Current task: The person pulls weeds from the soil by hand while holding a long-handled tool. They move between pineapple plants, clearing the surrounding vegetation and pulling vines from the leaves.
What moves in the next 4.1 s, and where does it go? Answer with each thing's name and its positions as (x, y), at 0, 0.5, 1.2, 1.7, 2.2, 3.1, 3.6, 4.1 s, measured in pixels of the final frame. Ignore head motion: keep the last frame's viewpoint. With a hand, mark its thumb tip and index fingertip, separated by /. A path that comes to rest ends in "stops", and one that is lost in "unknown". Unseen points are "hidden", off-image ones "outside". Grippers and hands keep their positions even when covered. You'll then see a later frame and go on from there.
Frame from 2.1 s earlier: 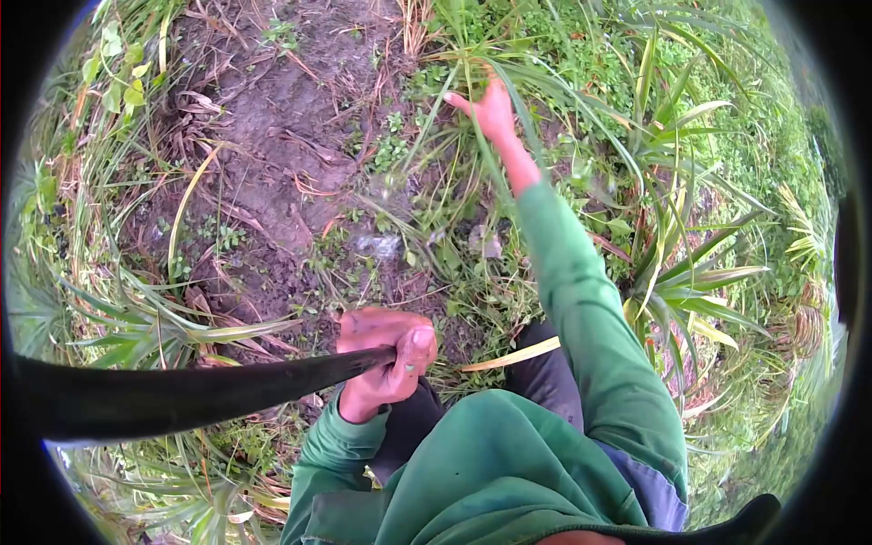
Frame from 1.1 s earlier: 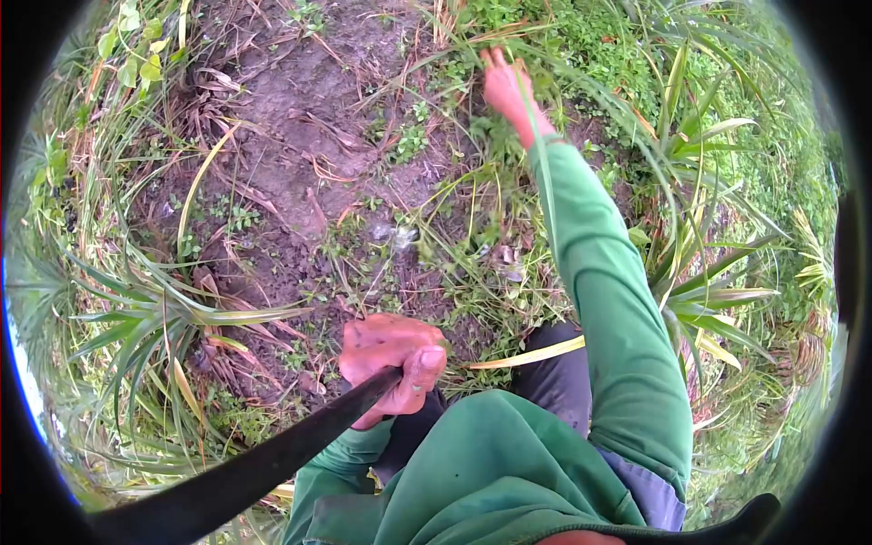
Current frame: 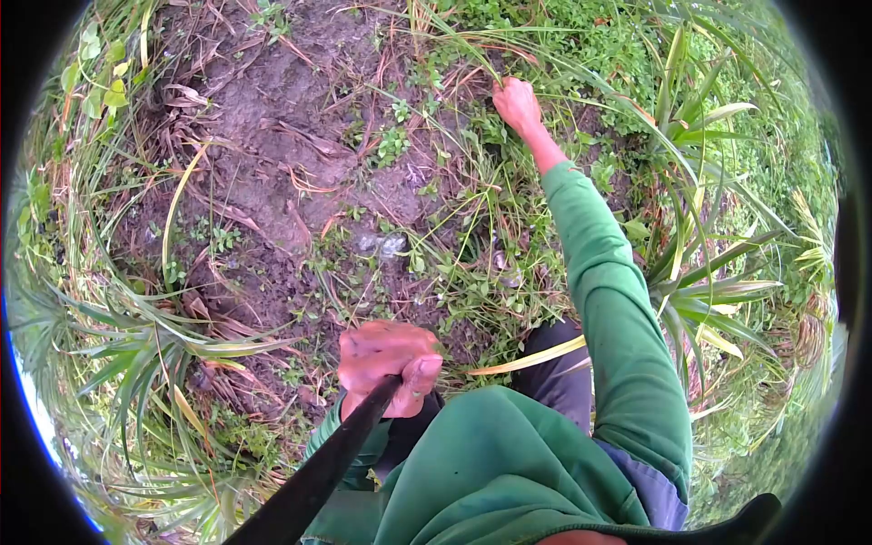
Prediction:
long black pole handle: (324, 466) (285, 458) (201, 444) (216, 449) (212, 452) (257, 489) (254, 494) (215, 460)
long-bladed grass weed clump: (490, 71) (487, 81) (439, 289) stops
left hand: (431, 359)/(419, 375) (431, 341)/(419, 363) (423, 388)/(430, 391) (438, 365)/(434, 382) (450, 369)/(438, 393) (458, 371)/(445, 387) (447, 366)/(429, 391) (435, 372)/(422, 393)
right hand: (492, 83)/(499, 88) (480, 108)/(486, 115) (465, 112)/(487, 77) (499, 121)/(502, 120) (492, 72)/(508, 49) (481, 156)/(479, 148) (512, 79)/(523, 83) (509, 36)/(512, 28)

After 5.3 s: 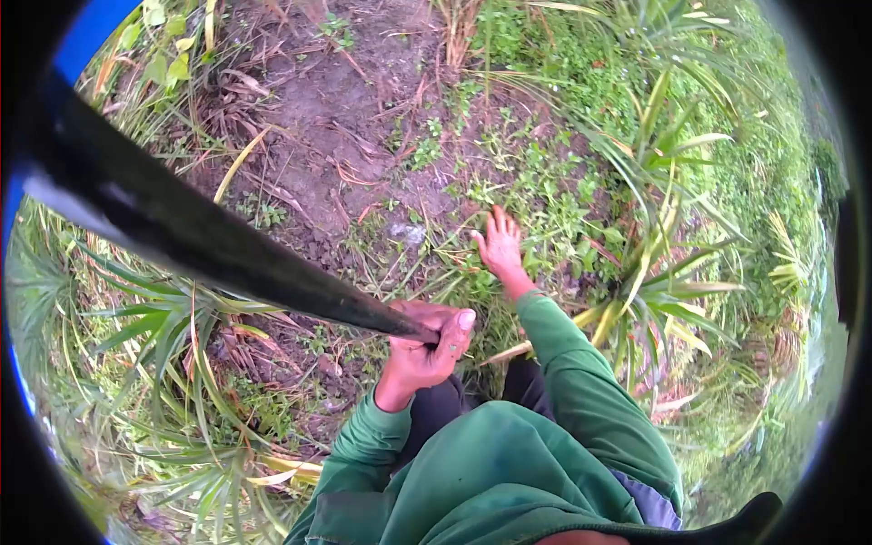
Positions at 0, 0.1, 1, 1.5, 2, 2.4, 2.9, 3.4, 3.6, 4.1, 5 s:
long black pole handle: (225, 251) (202, 237) hidden hidden hidden outside (250, 51) (282, 70) (299, 81) (294, 88) (343, 74)
left hand: (469, 313)/(450, 348) (478, 327)/(453, 367) unknown
right hand: (473, 235)/(489, 215) (471, 262)/(489, 243) (678, 267)/(666, 267) (650, 199)/(644, 211) (583, 145)/(588, 154) (538, 116)/(568, 110) (568, 108)/(614, 119) (589, 114)/(601, 113) (569, 130)/(576, 130) (574, 81)/(609, 79) (622, 98)/(638, 105)

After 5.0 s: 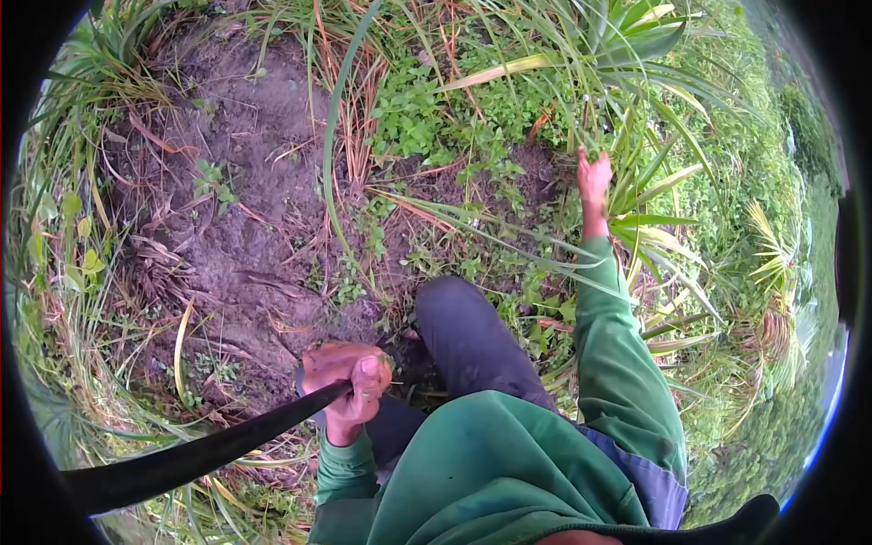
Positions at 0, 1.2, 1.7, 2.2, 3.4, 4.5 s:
long black pole handle: (218, 450) (232, 439) (239, 439) (244, 446) (280, 420) (250, 445)
left hand: (374, 355)/(371, 383) (365, 340)/(366, 365) (359, 333)/(361, 363) (358, 337)/(363, 365) (357, 325)/(356, 348) (354, 340)/(355, 362)
right hand: (575, 152)/(595, 154) (536, 172)/(543, 167) (547, 135)/(551, 135) (504, 145)/(507, 113) (528, 96)/(535, 97) (487, 180)/(497, 153)

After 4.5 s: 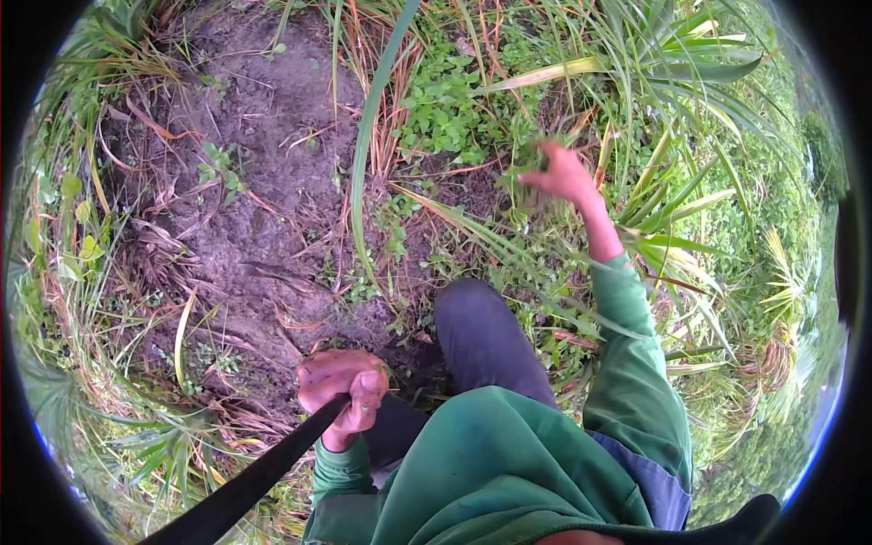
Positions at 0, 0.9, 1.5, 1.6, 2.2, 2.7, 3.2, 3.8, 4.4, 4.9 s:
long black pole handle: (259, 477) (263, 487) (263, 487) (272, 483) (266, 492) (254, 507) (255, 505) (239, 511) (248, 511) (260, 509)
leafy green weed clump: (443, 104) (443, 104) (443, 104) (443, 104) (432, 129) (412, 112) (484, 184) hidden hidden hidden
left hand: (374, 371)/(372, 390) (378, 378)/(381, 387) (369, 379)/(371, 396) (367, 376)/(369, 392) (372, 384)/(374, 396) (373, 393)/(375, 407) (368, 393)/(369, 410) (369, 397)/(370, 417) (365, 400)/(368, 417) (371, 395)/(371, 413)
right hand: (521, 187)/(533, 157) (501, 141)/(530, 111) (469, 120)/(468, 102) (466, 122)/(464, 105) (443, 146)/(444, 133) (397, 136)/(423, 84) (464, 224)/(473, 199) (398, 184)/(398, 178) (467, 123)/(474, 112) (478, 109)/(484, 108)

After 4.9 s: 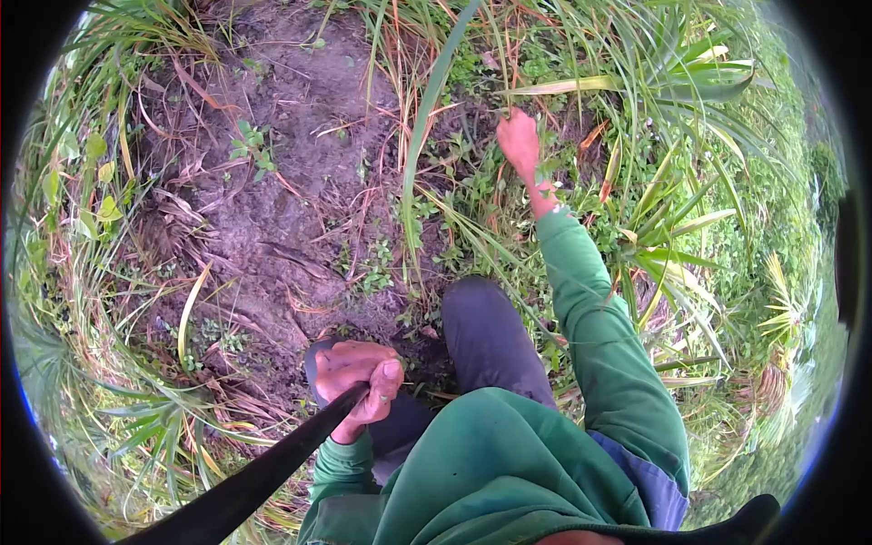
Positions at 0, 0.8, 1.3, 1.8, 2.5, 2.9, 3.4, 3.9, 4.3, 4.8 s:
long black pole handle: (262, 471) (273, 468) (273, 467) (288, 448) (317, 418) (316, 413) (326, 394) (317, 416) (299, 436) (292, 441)
bunch of dry reddish leaves: (411, 116) (411, 116) (411, 116) (411, 116) (411, 116) (411, 116) (411, 116) (411, 116) (412, 115) (418, 226)
left hand: (391, 357)/(385, 381) (388, 359)/(380, 383) (381, 360)/(379, 382) (389, 348)/(382, 361) (393, 323)/(385, 344) (391, 317)/(389, 338) (393, 304)/(390, 326) (396, 316)/(393, 333) (387, 334)/(383, 345) (363, 336)/(362, 360)
right hand: (498, 118)/(504, 118) (520, 184)/(522, 181) (546, 213)/(558, 208) (507, 78)/(525, 59) (529, 69)/(551, 57) (544, 122)/(549, 120) (555, 64)/(564, 56) (493, 79)/(512, 50) (441, 107)/(447, 92) (434, 145)/(438, 98)

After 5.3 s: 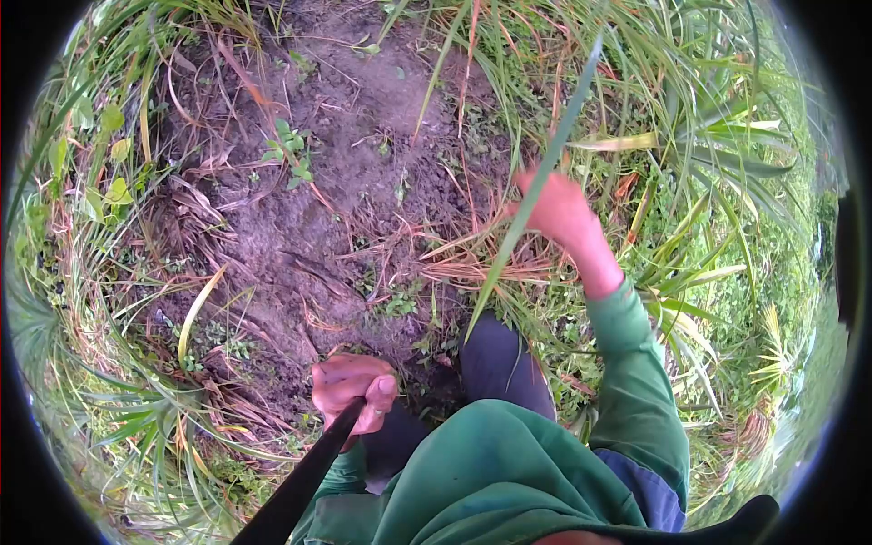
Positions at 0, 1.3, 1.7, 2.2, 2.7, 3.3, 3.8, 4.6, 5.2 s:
long black pole handle: (308, 473) (265, 443) (219, 493) (208, 495) (254, 457) (200, 485) (177, 500) (144, 468) (130, 451)
bunch of long green grass: (525, 75) (486, 27) (557, 114) (671, 324) (675, 310) stops
long grass stalks: hidden hidden hidden hidden hidden hidden hidden (329, 83) (466, 192)
left hand: (387, 377)/(380, 396) (335, 355)/(339, 377) (348, 386)/(346, 409) (348, 400)/(343, 425) (332, 367)/(329, 385) (316, 395)/(323, 414) (264, 411)/(281, 433) (245, 417)/(259, 439) (252, 437)/(263, 451)
right hand: (507, 204)/(523, 186) (444, 25)/(448, 27) (540, 140)/(544, 143) (519, 233)/(528, 200) (455, 32)/(461, 27) (493, 168)/(506, 173) (271, 91)/(301, 33) (335, 109)/(340, 138) (352, 222)/(378, 159)

